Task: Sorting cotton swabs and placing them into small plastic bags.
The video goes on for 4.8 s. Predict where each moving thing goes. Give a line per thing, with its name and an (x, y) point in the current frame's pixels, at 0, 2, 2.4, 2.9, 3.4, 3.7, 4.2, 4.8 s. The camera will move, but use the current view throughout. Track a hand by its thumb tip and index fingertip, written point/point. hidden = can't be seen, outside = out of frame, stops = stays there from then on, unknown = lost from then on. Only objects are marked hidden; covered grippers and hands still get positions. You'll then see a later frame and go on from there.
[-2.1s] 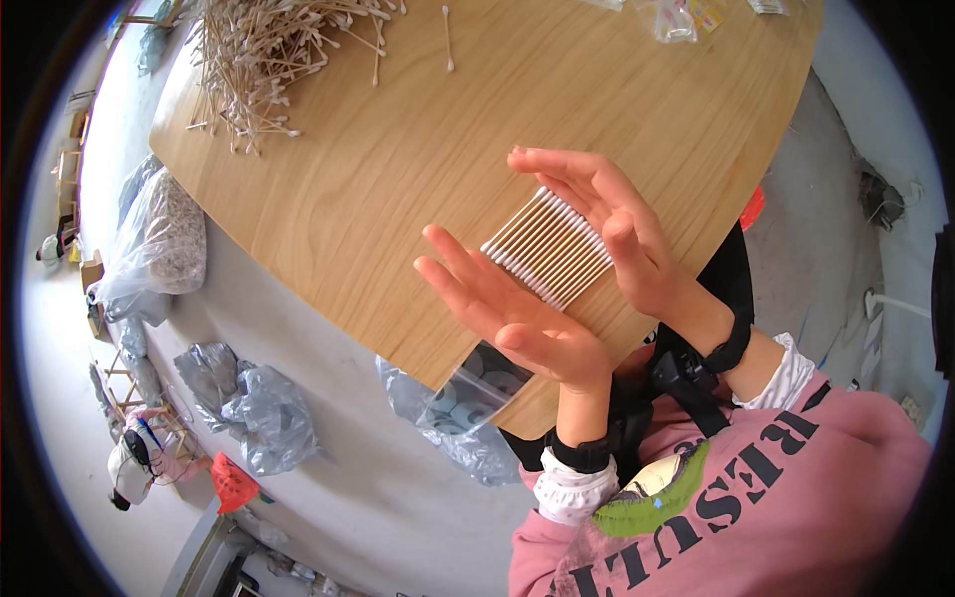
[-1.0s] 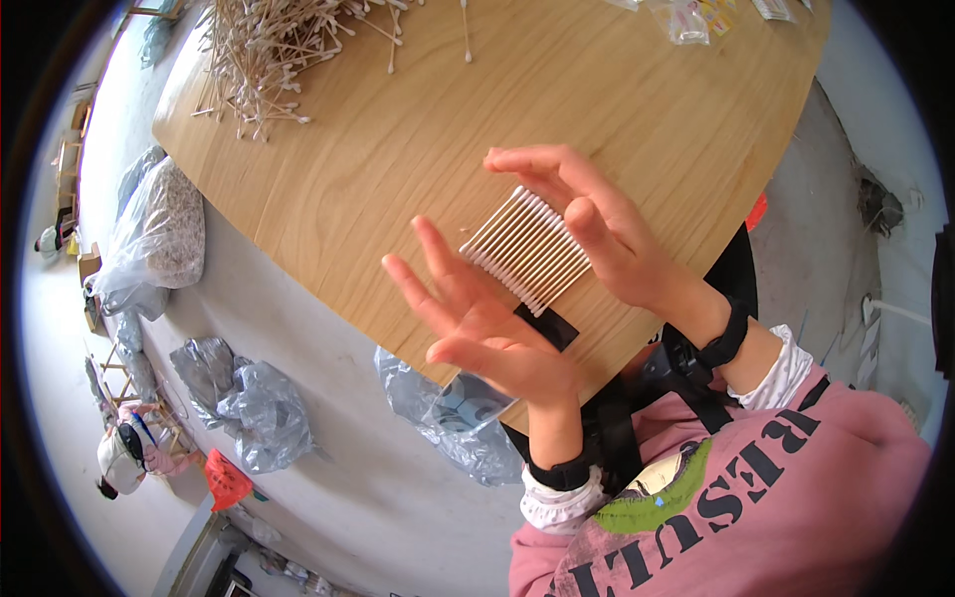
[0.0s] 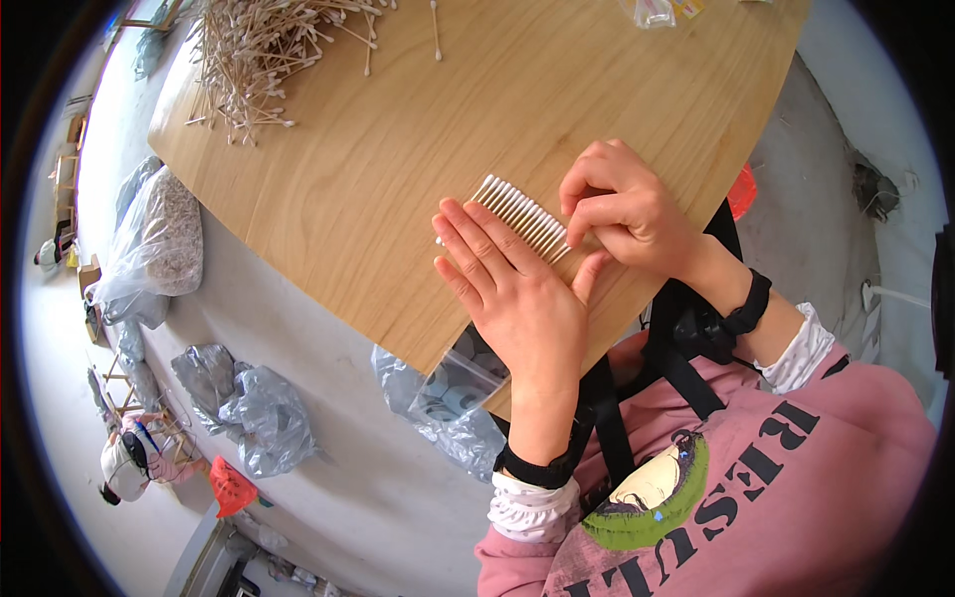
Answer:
row of cotton swabs: hidden hidden hidden hidden hidden (542, 256) (543, 268) (513, 272)
small batch of cotton swabs: hidden hidden hidden hidden hidden (492, 199) (473, 146) (473, 146)
right hand: (586, 221)/(586, 238) (572, 194)/(561, 206) (569, 192)/(558, 199) (564, 189)/(550, 197) (556, 190)/(545, 195) (535, 201)/(537, 198) (557, 167)/(532, 128) (485, 230)/(441, 177)

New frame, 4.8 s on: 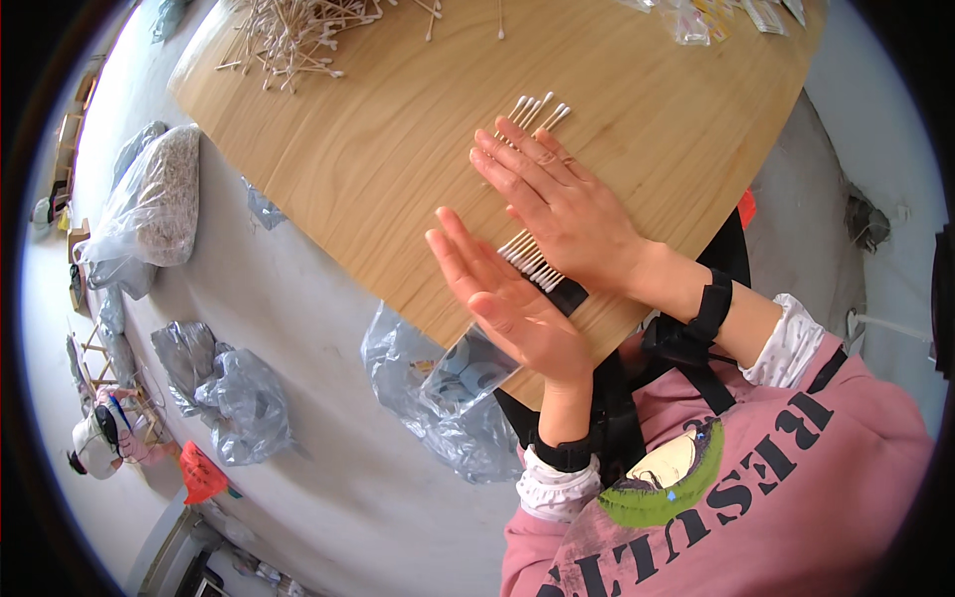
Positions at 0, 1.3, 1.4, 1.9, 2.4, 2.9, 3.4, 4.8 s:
row of cotton swabs: (543, 251) (559, 244) (559, 244) (558, 242) (553, 261) (553, 259) (526, 276) (507, 311)
small clear zip bag: (466, 375) (466, 375) (466, 375) (466, 375) (466, 375) (466, 375) (487, 338) (495, 337)
left hand: (457, 306)/(432, 231) (449, 322)/(420, 252) unknown
right hand: (513, 211)/(480, 152) (572, 153)/(550, 99) (608, 151)/(563, 113) (660, 154)/(598, 114) (521, 215)/(487, 164) (511, 228)/(475, 187) (497, 235)/(452, 198) (470, 280)/(431, 242)

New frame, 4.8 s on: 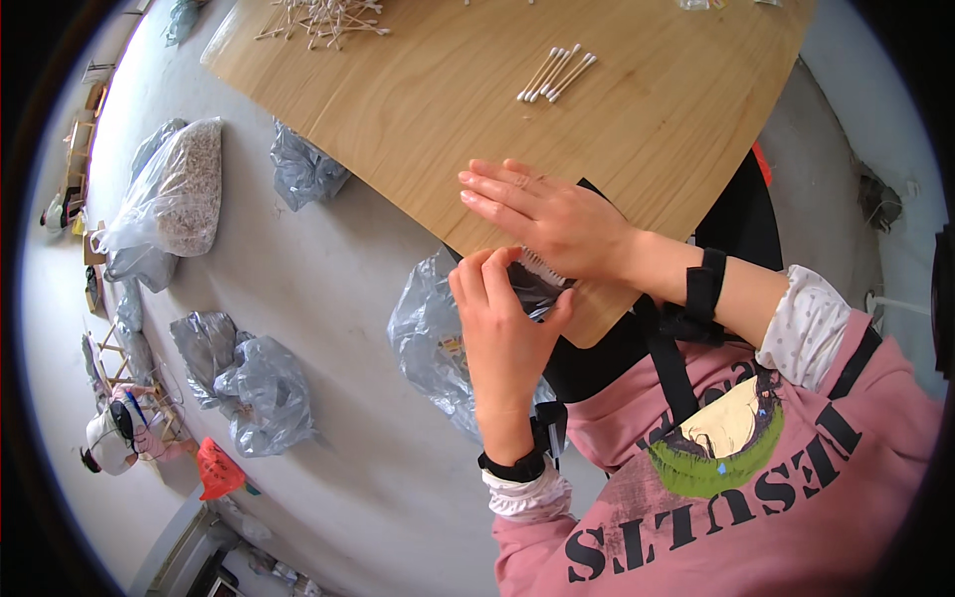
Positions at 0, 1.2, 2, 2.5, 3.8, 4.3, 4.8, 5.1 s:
row of cotton swabs: (546, 263) (529, 278) (533, 281) (533, 281) (533, 281) (533, 281) (530, 289) (522, 297)
small clear zip bag: (534, 290) hidden (510, 298) (510, 298) (527, 284) (528, 288) (526, 294) (519, 300)
yellow label card: hidden hidden (715, 200) (579, 334) (531, 276) (533, 284) (529, 289) (520, 297)
left hand: (559, 295)/(515, 254) (595, 298)/(488, 269) (591, 309)/(510, 282) (578, 335)/(564, 335) (483, 269)/(485, 284) (484, 273)/(481, 287) (461, 289)/(492, 314) (460, 294)/(473, 301)
right hand: (506, 236)/(467, 195) (757, 54)/(752, 24) (734, 211)/(734, 211) (614, 324)/(600, 308) (536, 265)/(545, 247) (548, 274)/(548, 253) (568, 245)/(513, 201) (557, 239)/(515, 176)

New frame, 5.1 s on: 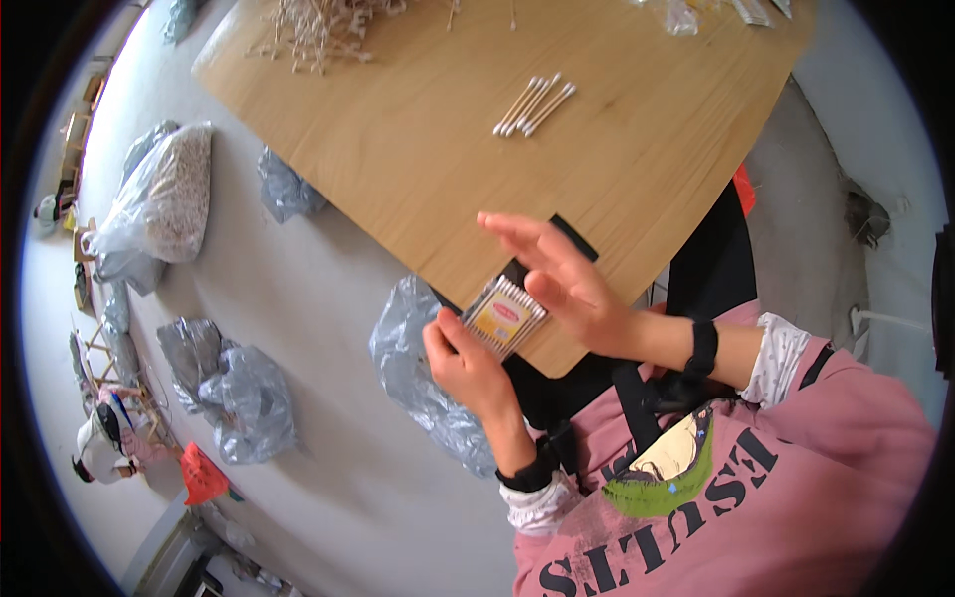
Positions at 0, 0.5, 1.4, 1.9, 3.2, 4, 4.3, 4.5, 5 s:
small batch of cotton swabs: (533, 106) (579, 129) (572, 184) (560, 168) (562, 183) (564, 199) (564, 199) (561, 181) (577, 157)
handful of loose cotton swabs: hidden hidden (527, 116) (528, 155) (539, 159) (542, 179) (542, 179) (546, 168) (563, 144)
single cotton swab: hidden hidden hidden (635, 66) (635, 66) (579, 54) (544, 146) (544, 136) (549, 131)
left hand: (441, 312)/(455, 319) (610, 174)/(532, 115) (650, 221)/(573, 166) (570, 184)/(499, 128) (626, 191)/(519, 147) (624, 181)/(512, 147) (469, 222)/(422, 196) (487, 211)/(444, 175) (474, 203)/(438, 159)
right hand: (535, 268)/(498, 202) (551, 63)/(519, 27) (572, 91)/(575, 81) (555, 134)/(538, 123) (626, 95)/(608, 83) (605, 63)/(596, 61) (569, 142)/(552, 136) (617, 109)/(576, 85) (644, 82)/(576, 66)

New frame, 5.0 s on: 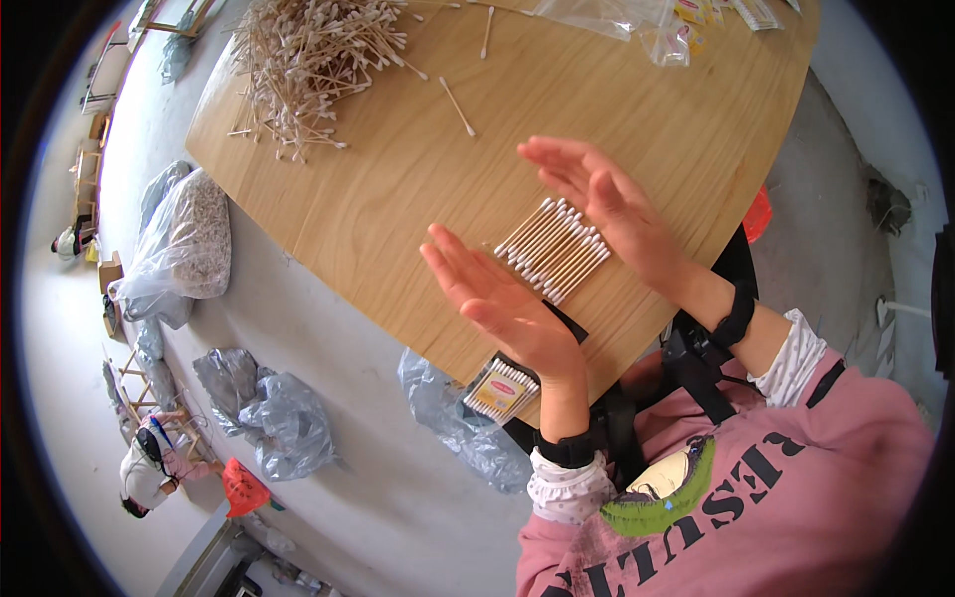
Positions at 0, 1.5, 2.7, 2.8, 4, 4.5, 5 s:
small batch of cotton swabs: (554, 251) (544, 259) (567, 256) (574, 256) (567, 257) (554, 265) (554, 275)
handful of loose cotton swabs: (539, 237) (529, 251) (550, 238) (560, 241) (550, 245) (536, 257) (529, 250)
left hand: (452, 318)/(423, 253) (661, 276)/(593, 243) (635, 284)/(529, 234) (618, 284)/(502, 246) (677, 306)/(587, 255) (687, 310)/(602, 273) (678, 307)/(616, 280)
right hand: (619, 165)/(552, 133) (539, 236)/(545, 228) (702, 189)/(694, 169) (682, 186)/(659, 164) (608, 236)/(609, 225) (572, 271)/(573, 262) (568, 281)/(572, 272)

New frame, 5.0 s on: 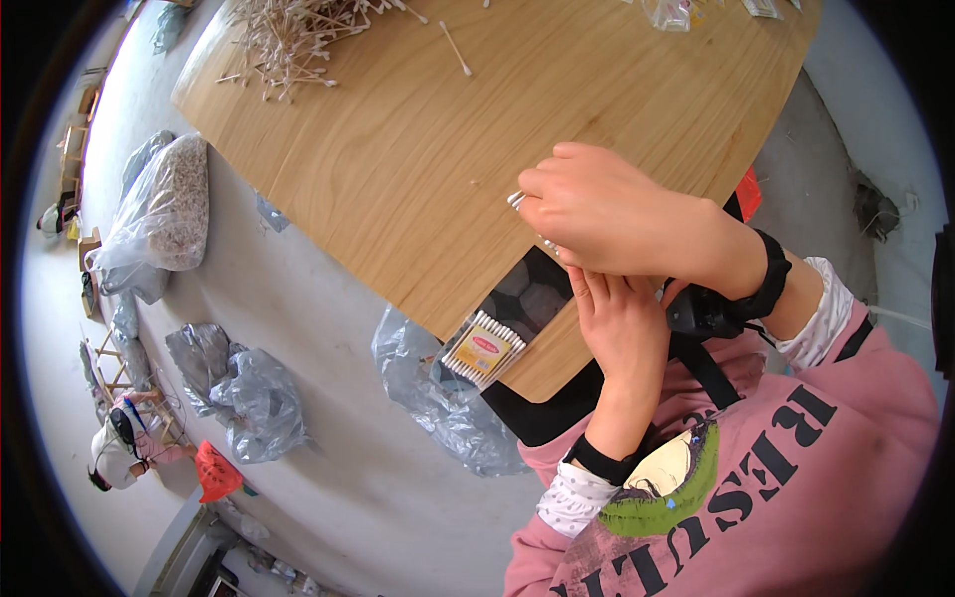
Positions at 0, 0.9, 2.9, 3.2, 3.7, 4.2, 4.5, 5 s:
small batch of cotton swabs: (546, 231) (561, 210) (561, 197) (560, 213) (577, 205) (584, 210) (582, 210) (575, 211)
handful of loose cotton swabs: (522, 201) (541, 192) (548, 180) (544, 194) (562, 191) (568, 196) (566, 197) (560, 198)
left hand: (674, 274)/(611, 240) (602, 249)/(550, 201) (623, 240)/(517, 170) (645, 249)/(536, 180) (511, 296)/(451, 228) unknown
right hand: (563, 233)/(568, 223) (782, 161)/(779, 158) (782, 152)/(770, 152) (780, 144)/(773, 114) (658, 172)/(586, 132) (657, 147)/(574, 118) (650, 180)/(566, 132) (638, 183)/(567, 136)

